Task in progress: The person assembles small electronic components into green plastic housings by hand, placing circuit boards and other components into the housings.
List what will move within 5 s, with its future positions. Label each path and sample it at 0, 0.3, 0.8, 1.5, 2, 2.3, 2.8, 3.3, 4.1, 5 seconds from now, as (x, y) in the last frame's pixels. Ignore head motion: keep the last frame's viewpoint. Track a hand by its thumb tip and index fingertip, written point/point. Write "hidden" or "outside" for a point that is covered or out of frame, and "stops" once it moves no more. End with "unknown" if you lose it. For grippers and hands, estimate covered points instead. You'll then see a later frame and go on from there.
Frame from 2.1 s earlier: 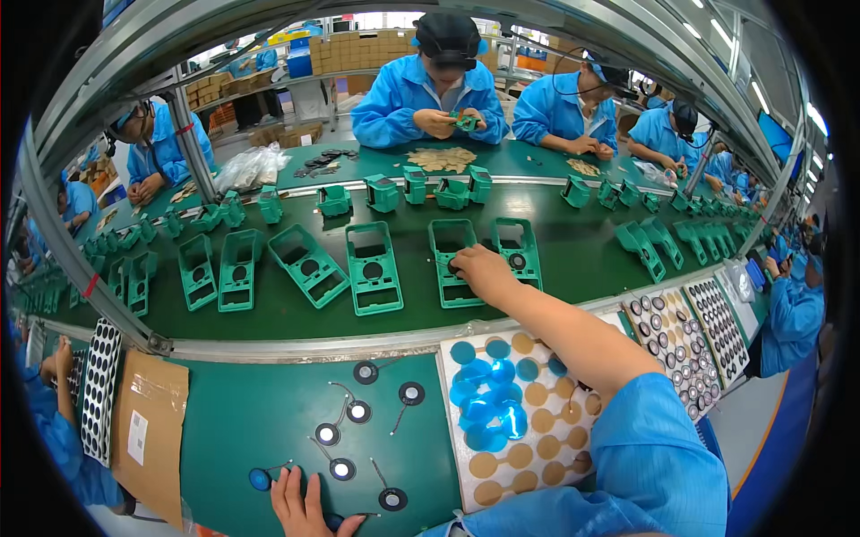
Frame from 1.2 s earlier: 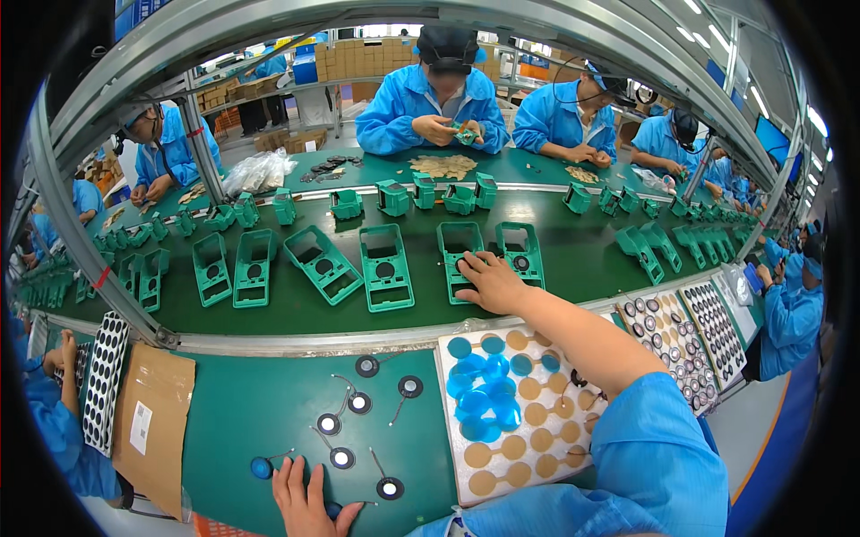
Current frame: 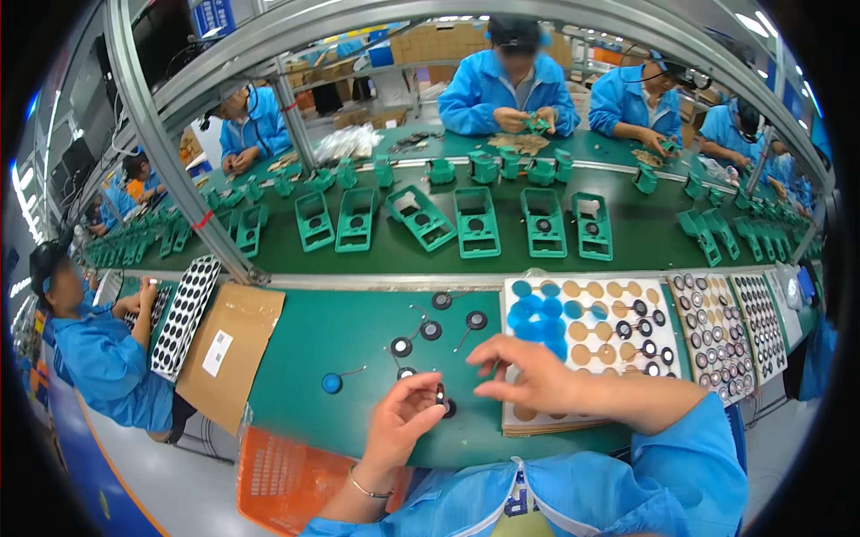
round black speaker with wire: (439, 395) (501, 376) (516, 376) (523, 373) (520, 379) (519, 389) (519, 392) (522, 377) (512, 383) (571, 267)
left hand: (443, 416)/(435, 384) (490, 388)/(491, 369) (500, 380)/(503, 377) (511, 376)/(514, 377) (512, 374)/(511, 368) (507, 374)/(510, 370) (508, 382)/(511, 377) (505, 383)/(510, 378) (502, 384)/(504, 386) (496, 368)/(492, 366)
right hand: (485, 389)/(476, 357) (502, 395)/(497, 357) (524, 391)/(513, 355) (530, 388)/(516, 358) (528, 389)/(511, 366) (534, 395)/(510, 385) (534, 394)/(510, 394) (531, 395)/(517, 363) (523, 400)/(507, 370) (578, 268)/(568, 256)

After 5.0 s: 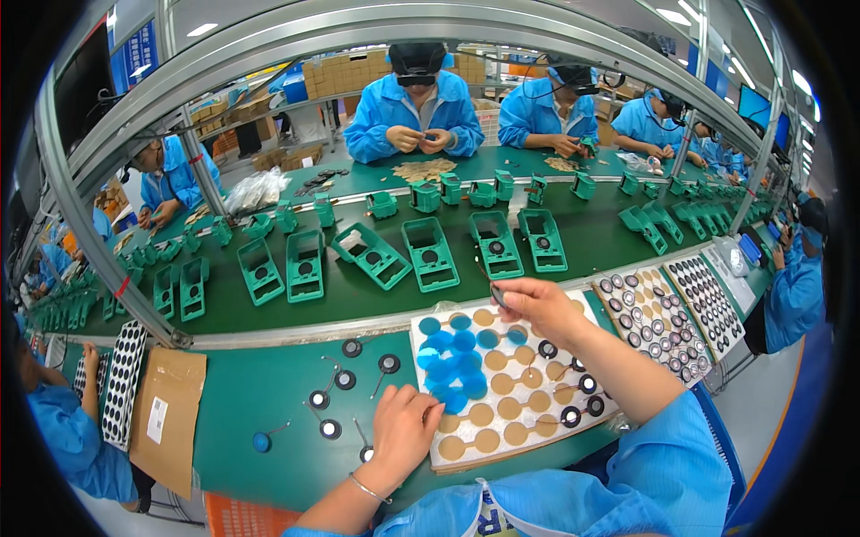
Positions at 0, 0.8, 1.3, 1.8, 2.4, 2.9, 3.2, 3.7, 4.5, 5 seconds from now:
round black speaker with wire: (499, 295) (435, 254) (438, 255) (442, 255) (449, 254) (453, 252) (455, 252) (459, 251) (468, 251) (490, 249)
left hand: (439, 408)/(434, 407) (445, 427)/(442, 419) (445, 425)/(442, 416) (443, 425)/(439, 417) (441, 425)/(439, 417) (440, 422)/(436, 414) (438, 422)/(436, 414) (436, 418)/(435, 412) (371, 375)/(368, 373) (371, 383)/(366, 378)
right hand: (506, 295)/(494, 284) (440, 261)/(434, 253) (446, 264)/(440, 257) (449, 263)/(444, 257) (457, 263)/(450, 255) (464, 263)/(452, 252) (463, 263)/(455, 247) (465, 255)/(457, 246) (474, 261)/(468, 251) (475, 263)/(461, 251)

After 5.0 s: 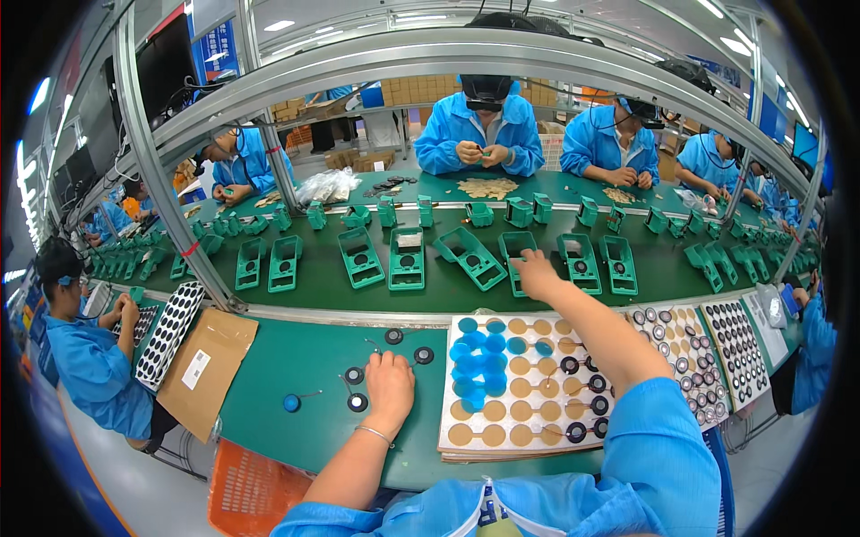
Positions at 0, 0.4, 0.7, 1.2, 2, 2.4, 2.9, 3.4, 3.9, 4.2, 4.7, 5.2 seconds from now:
round black speaker with wire: (543, 259) (578, 249) stops
round black speaker with wire: (423, 356) (456, 357) (478, 368) (506, 367) (519, 368) (517, 372) (548, 311) (551, 297) (554, 260) (542, 247) (501, 270) (506, 272)
green plastic housing: (470, 258) (470, 258) (470, 258) (470, 258) (470, 258) (470, 258) (470, 258) (470, 258) (470, 258) (470, 258) (506, 262) (523, 265)
left hand: (408, 372)/(404, 366) (439, 366)/(436, 363) (465, 371)/(464, 366) (489, 369)/(493, 370) (500, 378)/(503, 374) (502, 378)/(503, 380) (468, 368)/(468, 366) (480, 358)/(476, 351) (506, 324)/(509, 308) (524, 310)/(519, 288) (492, 323)/(492, 306) (429, 401)/(428, 377)
right hand: (523, 278)/(512, 266) (465, 371)/(444, 347) (498, 371)/(469, 359) (524, 368)/(493, 357) (523, 388)/(508, 358) (524, 387)/(506, 360) (552, 325)/(540, 301) (556, 307)/(542, 292) (550, 271)/(541, 257) (538, 255)/(539, 246) (504, 278)/(502, 270) (505, 281)/(503, 274)

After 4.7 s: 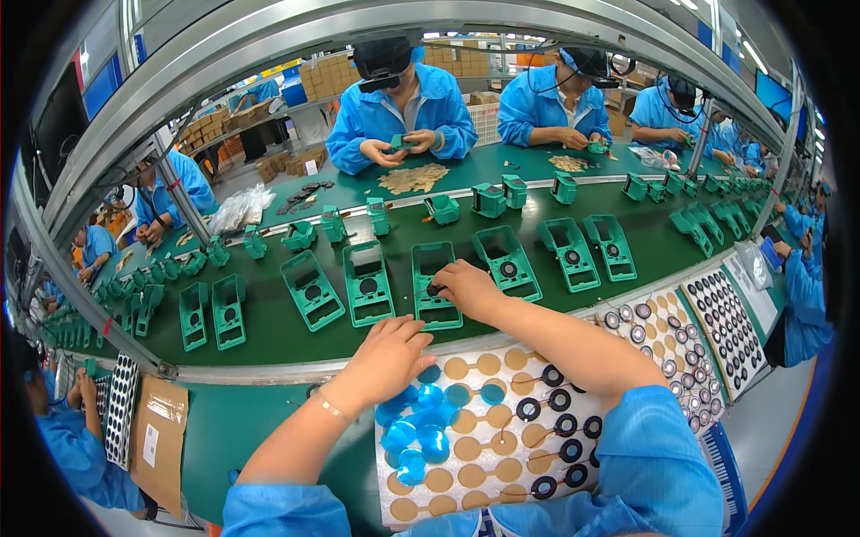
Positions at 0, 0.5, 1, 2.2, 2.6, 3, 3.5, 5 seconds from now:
round black speaker with wire: (437, 289) (443, 288) (445, 287) (516, 278) stops
round black speaker with wire: (313, 391) (313, 391) (313, 391) (321, 386) (405, 423) (445, 438) (464, 450) (465, 434)
green plastic housing: (437, 285) (514, 272) stops
left hand: (430, 364)/(427, 340) (368, 468)/(360, 444) (369, 465)/(363, 449) (323, 395)/(322, 375) (396, 427)/(403, 397) (427, 445)/(432, 399) (437, 442)/(436, 411) (454, 431)/(457, 420)
right hand: (443, 295)/(440, 285) (447, 295)/(443, 288) (453, 294)/(449, 289) (482, 259)/(474, 244) (469, 370)/(452, 384) (465, 394)/(429, 428) (463, 426)/(442, 429) (481, 437)/(468, 414)

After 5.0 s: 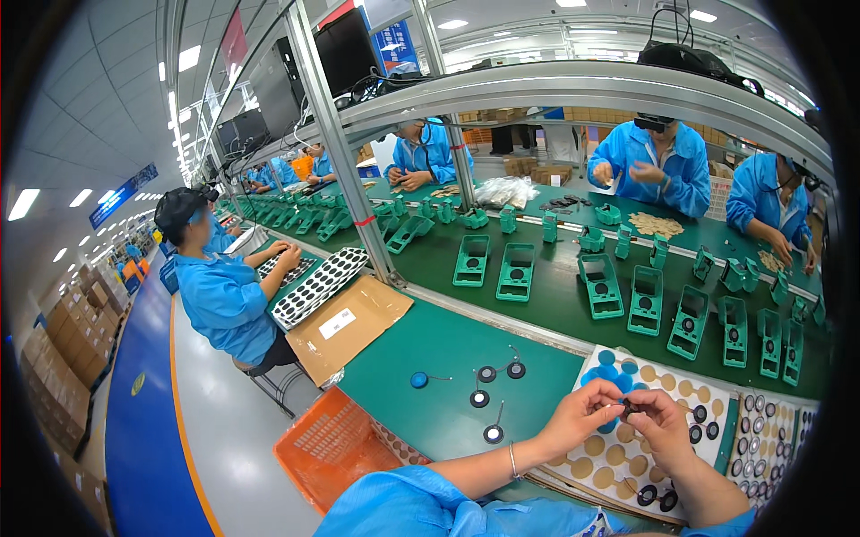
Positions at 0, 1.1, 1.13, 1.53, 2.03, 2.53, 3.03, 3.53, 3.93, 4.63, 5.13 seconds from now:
round black speaker with wire: (628, 407) (673, 345) (677, 336) (655, 306) (654, 308) (658, 309) (661, 310) (664, 308) (688, 315) stops
green plastic housing: (645, 301) (645, 301) (645, 301) (645, 301) (645, 301) (645, 301) (660, 298) (662, 303) (689, 313) stops
left hand: (616, 408)/(620, 403) (582, 409)/(579, 408) (583, 409)/(580, 409) (583, 412)/(587, 401) (580, 422)/(584, 413) (580, 423)/(586, 415) (582, 409)/(592, 402) (580, 398)/(592, 394) (572, 370)/(592, 365) (593, 406)/(608, 394) (517, 367)/(521, 355)
right hand: (631, 420)/(632, 399) (666, 354)/(664, 342) (672, 343)/(670, 332) (658, 310)/(661, 303) (653, 316)/(652, 308) (656, 322)/(654, 310) (664, 308)/(665, 295) (663, 308)/(663, 296) (606, 395)/(601, 378) (728, 120)/(726, 89) (618, 437)/(613, 405)

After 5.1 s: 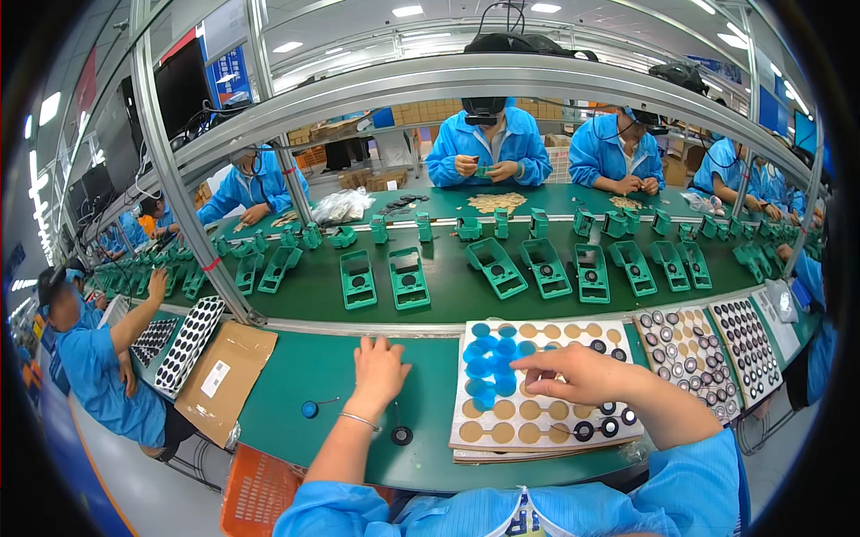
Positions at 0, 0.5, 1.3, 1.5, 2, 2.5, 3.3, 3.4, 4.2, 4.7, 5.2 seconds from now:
round black speaker with wire: (399, 366) (399, 365) (483, 359) (491, 355) (506, 356) (506, 367) (554, 276) (546, 272) (515, 271) (523, 269) (527, 273)
green plastic housing: (496, 268) (496, 268) (496, 268) (496, 268) (496, 268) (496, 268) (496, 268) (496, 268) (513, 262) (522, 258) (521, 255)
left hand: (406, 366)/(405, 353) (398, 374)/(398, 359) (472, 356)/(476, 346) (477, 352)/(480, 342) (486, 358)/(489, 350) (492, 371)/(494, 371) (481, 373)/(479, 371) (483, 373)/(483, 370) (499, 392)/(502, 376) (482, 317)/(488, 304) (494, 310)/(509, 302)
right hand: (531, 390)/(513, 365) (501, 373)/(487, 364) (498, 370)/(492, 361) (508, 365)/(507, 340) (509, 372)/(505, 341) (510, 381)/(505, 362) (547, 285)/(549, 278) (540, 276)/(546, 270) (516, 279)/(516, 267) (520, 275)/(522, 266) (529, 279)/(529, 273)

